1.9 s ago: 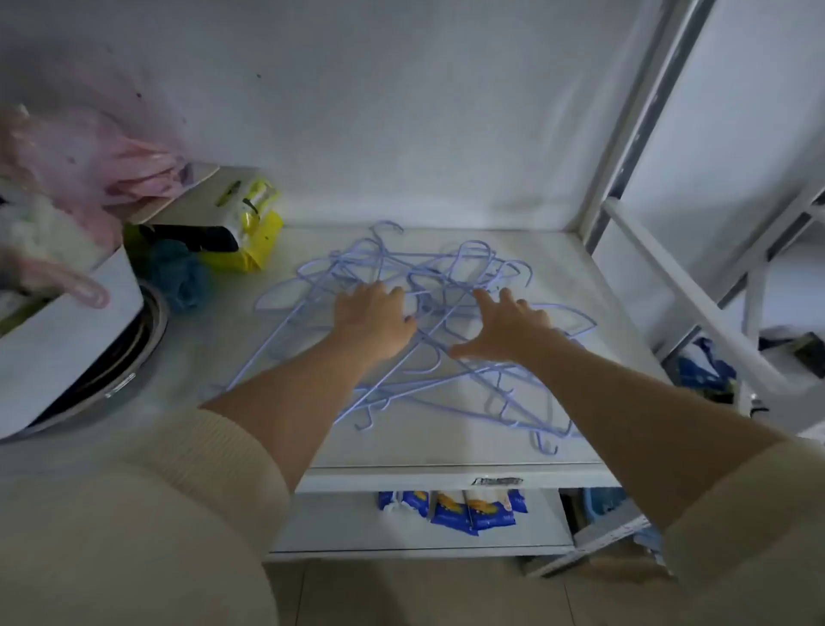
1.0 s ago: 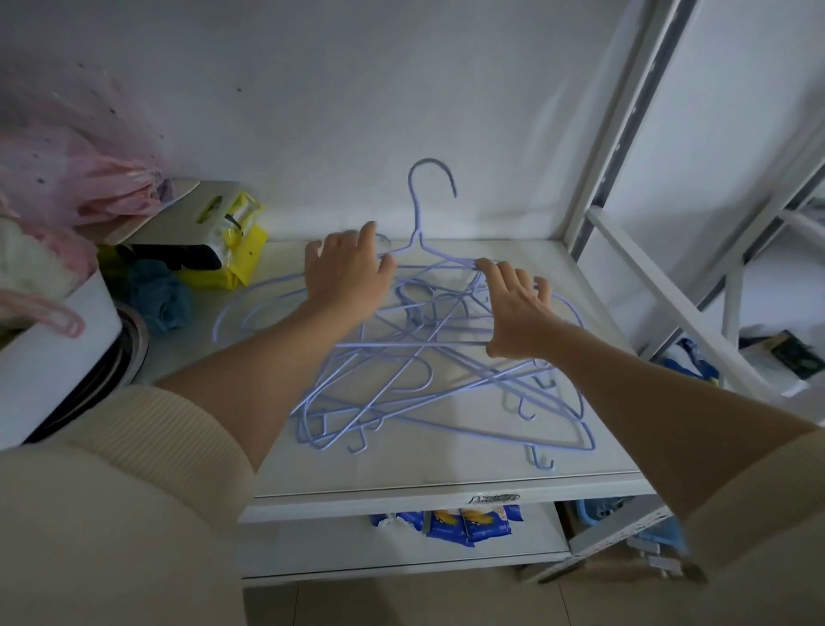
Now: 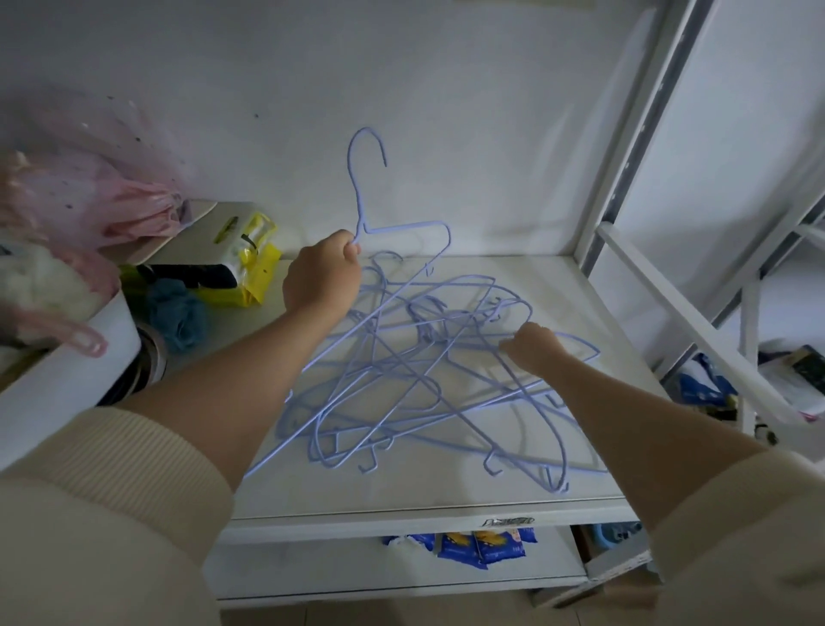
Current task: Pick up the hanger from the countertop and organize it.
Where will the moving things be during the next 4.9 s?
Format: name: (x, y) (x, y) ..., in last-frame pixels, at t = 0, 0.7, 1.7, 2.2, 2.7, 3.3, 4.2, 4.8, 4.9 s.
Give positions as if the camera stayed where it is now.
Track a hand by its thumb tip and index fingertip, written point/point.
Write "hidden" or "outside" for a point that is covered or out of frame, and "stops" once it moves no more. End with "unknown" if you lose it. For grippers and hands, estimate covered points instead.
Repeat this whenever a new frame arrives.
light blue hanger: (351, 303) (343, 299) (410, 301) hidden hidden hidden hidden hidden hidden
light blue hanger: (483, 368) (482, 322) (446, 314) hidden hidden hidden hidden hidden hidden
light blue hanger: hidden hidden hidden hidden (354, 347) (355, 348) (440, 266) (421, 256) (393, 273)
stack of light blue hangers: hidden hidden hidden (379, 326) (247, 327) (259, 326) (242, 274) (329, 292) (325, 293)
left hand: (340, 243)/(349, 256) (322, 234)/(339, 240) (420, 250)/(432, 257) (396, 269)/(405, 279) (255, 260)/(273, 271) (255, 266)/(277, 278) (230, 210)/(257, 227) (316, 227)/(336, 232) (318, 223)/(335, 228)
right hand: (508, 344)/(517, 350) (511, 285)/(500, 278) (443, 199)/(429, 185) (375, 197)/(390, 238) (396, 349)/(403, 345) (371, 374)/(385, 352) (465, 276)/(468, 270) (416, 204)/(392, 196) (384, 219)/(364, 205)

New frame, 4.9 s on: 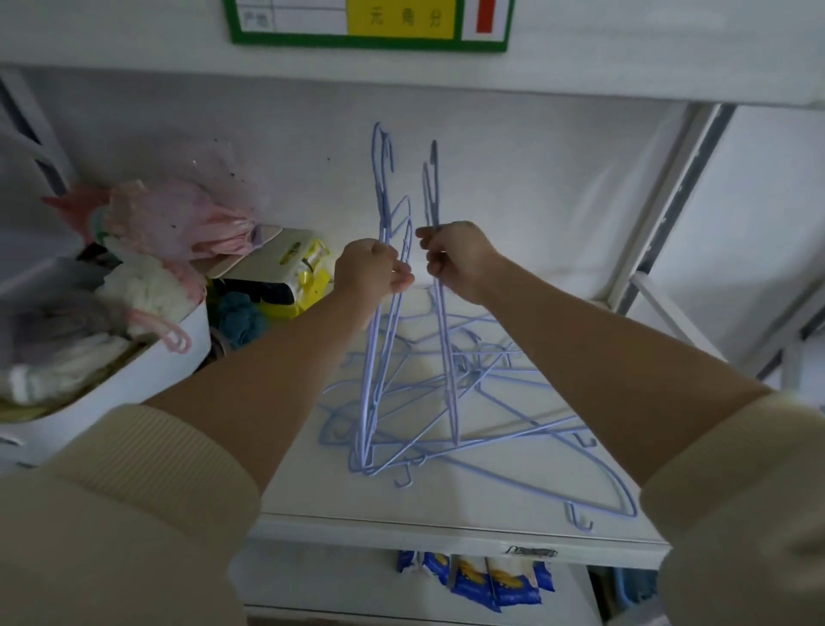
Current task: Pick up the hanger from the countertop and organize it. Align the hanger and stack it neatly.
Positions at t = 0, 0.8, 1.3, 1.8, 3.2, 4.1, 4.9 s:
light blue hanger: hidden hidden (441, 338) (450, 355) (516, 328) hidden hidden
light blue hanger: hidden hidden (432, 386) (432, 386) (432, 386) (432, 386) (443, 367)
stack of light blue hangers: (380, 316) (331, 343) (315, 351) (308, 344) (373, 344) (315, 353) (313, 370)
left hand: (381, 255)/(396, 261) (337, 287)/(341, 292) (313, 300)/(324, 301) (310, 294)/(317, 301) (370, 289)/(380, 294) (314, 294)/(325, 312) (316, 305)/(327, 321)
right hand: (438, 256)/(423, 244) (356, 289)/(348, 286) (429, 360)/(425, 352) (451, 364)/(460, 376) (511, 272)/(506, 280) (404, 325)/(408, 319) (412, 340)/(417, 328)

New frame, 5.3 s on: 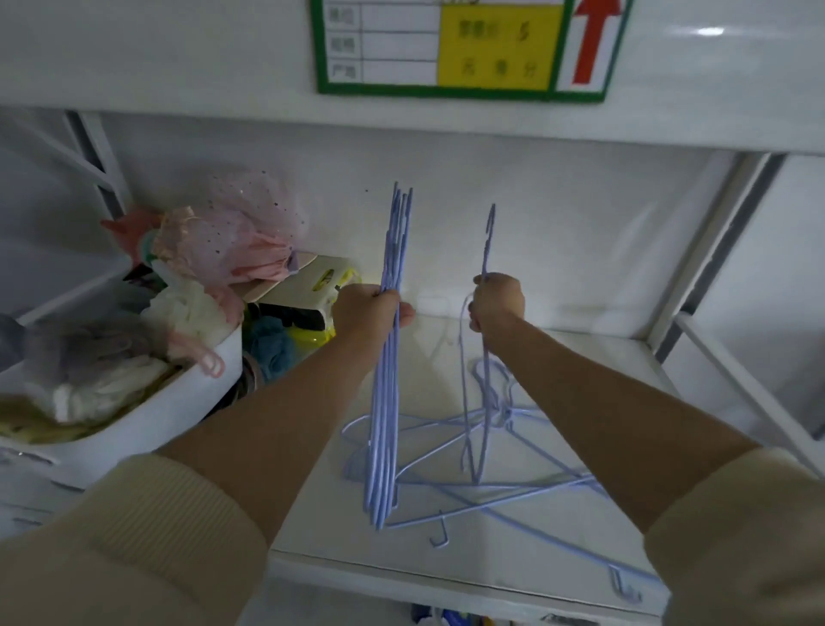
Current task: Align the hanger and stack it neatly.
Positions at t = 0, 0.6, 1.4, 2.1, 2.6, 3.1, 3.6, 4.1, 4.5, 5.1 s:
light blue hanger: (480, 355) (455, 382) hidden hidden hidden hidden hidden hidden hidden hidden
light blue hanger: (496, 458) (496, 458) (496, 458) (516, 454) (541, 379) (487, 386) hidden hidden hidden hidden
light blue hanger: hidden hidden (509, 477) (509, 477) (509, 477) (509, 477) (509, 477) (509, 477) (509, 477) (575, 458)
light blue hanger: hidden hidden hidden hidden (493, 445) (493, 445) (493, 445) (493, 445) (500, 443) (557, 419)
stack of light blue hangers: (388, 361) (438, 368) (383, 376) (380, 387) (431, 353) (461, 368) (388, 371) (368, 387) (375, 388) (388, 367)
left hand: (391, 297)/(405, 313) (449, 290)/(455, 309) (409, 320)/(406, 335) (396, 335)/(400, 346) (445, 296)/(454, 307) (471, 310)/(479, 317) (415, 322)/(412, 327) (392, 334)/(391, 342) (398, 338)/(399, 344) (417, 318)/(415, 322)
right hand: (485, 293)/(469, 286) (457, 291)/(452, 301) (498, 352)/(499, 354) (505, 396)/(503, 387) (549, 269)/(543, 284) (500, 296)/(485, 290) (521, 357)/(514, 352) (480, 394)/(492, 388) (491, 398)/(496, 389) (544, 347)/(539, 345)

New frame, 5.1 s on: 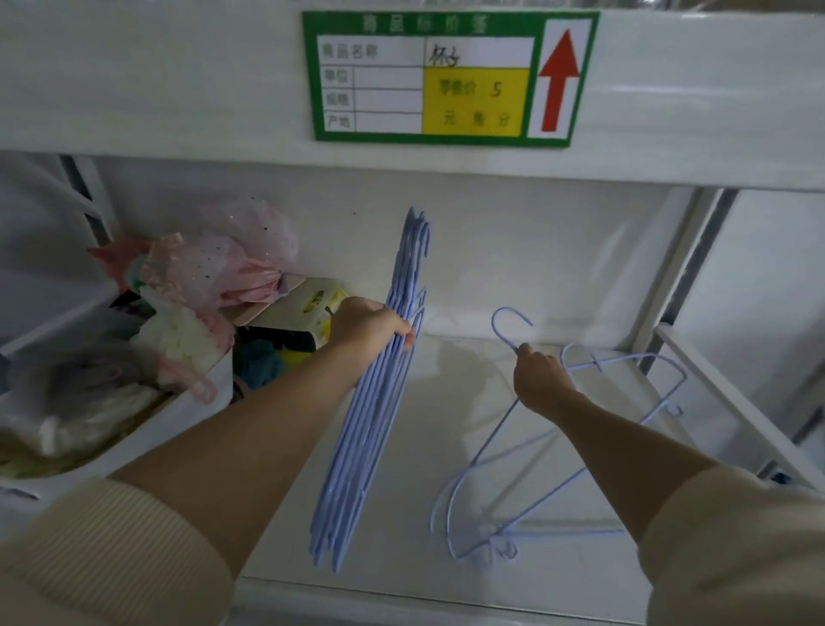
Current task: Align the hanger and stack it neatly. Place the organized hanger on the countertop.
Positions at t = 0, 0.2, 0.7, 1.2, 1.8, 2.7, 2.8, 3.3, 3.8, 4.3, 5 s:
light blue hanger: (567, 471) (592, 511) (624, 540) (624, 540) (624, 540) (617, 494) (607, 466) (526, 425) (461, 430) hidden hidden
light blue hanger: (548, 432) (533, 445) (532, 452) (524, 454) stops
stack of light blue hangers: (380, 387) (396, 399) (408, 410) (418, 407) (485, 410) (496, 428) (492, 424) (501, 408) (435, 416) (388, 414) (380, 418)
left hand: (408, 337)/(406, 341) (423, 345)/(421, 354) (429, 360)/(433, 368) (437, 356)/(443, 364) (505, 356)/(518, 363) (514, 372)/(528, 380) (508, 364)/(521, 377) (519, 340)/(520, 345) (450, 352)/(447, 353) (410, 362)/(403, 363) (396, 364)/(396, 367)
right hand: (532, 362)/(527, 360) (519, 370)/(513, 375) (512, 376)/(510, 388) (509, 397)/(502, 384) (607, 413)/(599, 409) (604, 397)/(594, 397) (605, 368)/(597, 374) (529, 324)/(515, 328) (462, 310)/(447, 314) (479, 374)/(477, 369) (500, 383)/(501, 390)

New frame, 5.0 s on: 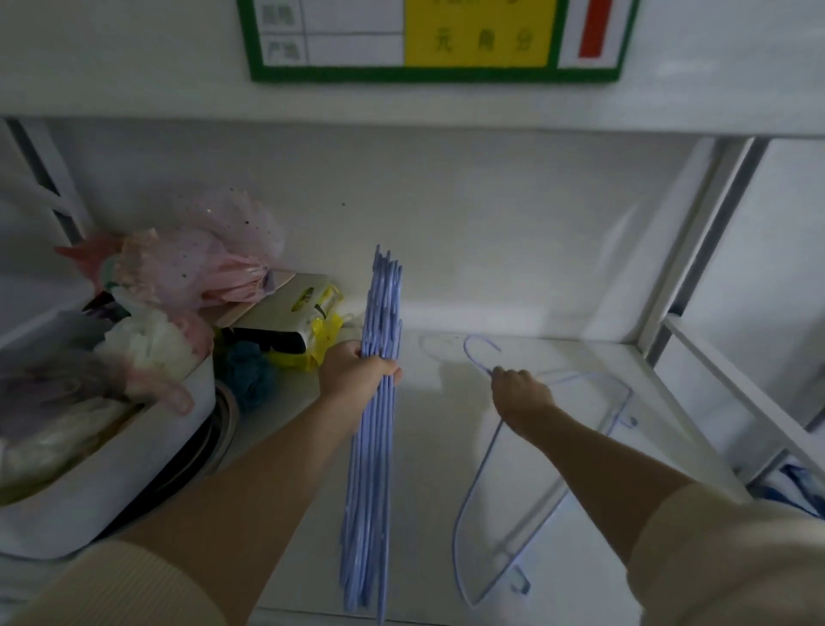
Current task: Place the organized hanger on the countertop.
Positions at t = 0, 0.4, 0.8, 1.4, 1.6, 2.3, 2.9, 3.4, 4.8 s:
light blue hanger: (528, 458) (488, 396) hidden hidden hidden hidden hidden hidden hidden
stack of light blue hangers: (374, 426) (420, 406) (453, 410) (463, 433) (461, 430) (465, 405) (496, 376) (508, 372) (503, 441)
left hand: (390, 366)/(390, 370) (436, 349)/(440, 354) (450, 346)/(467, 345) (490, 366)/(481, 359) (500, 365)/(492, 358) (504, 376)/(496, 377) (461, 335)/(462, 325) (464, 327)/(463, 325) (463, 403)/(454, 399)
right hand: (502, 383)/(504, 390) (506, 298)/(496, 303) (467, 309)/(448, 310) (450, 290)/(441, 271) (473, 272)/(452, 265) (519, 261)/(496, 262) (487, 248)/(512, 276) (546, 339)/(546, 341) (531, 414)/(537, 412)

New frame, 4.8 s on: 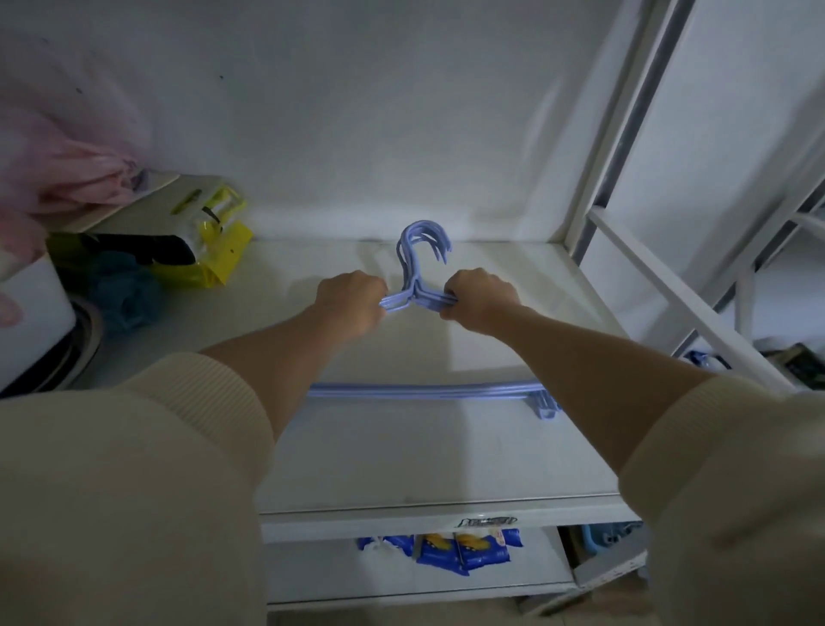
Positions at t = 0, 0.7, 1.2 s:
stack of light blue hangers: (419, 338) (407, 352) (411, 352)
left hand: (375, 302)/(368, 300) (369, 326)/(371, 321) (382, 323)/(378, 317)
right hand: (446, 308)/(454, 306) (444, 329)/(447, 329) (444, 322)/(441, 308)

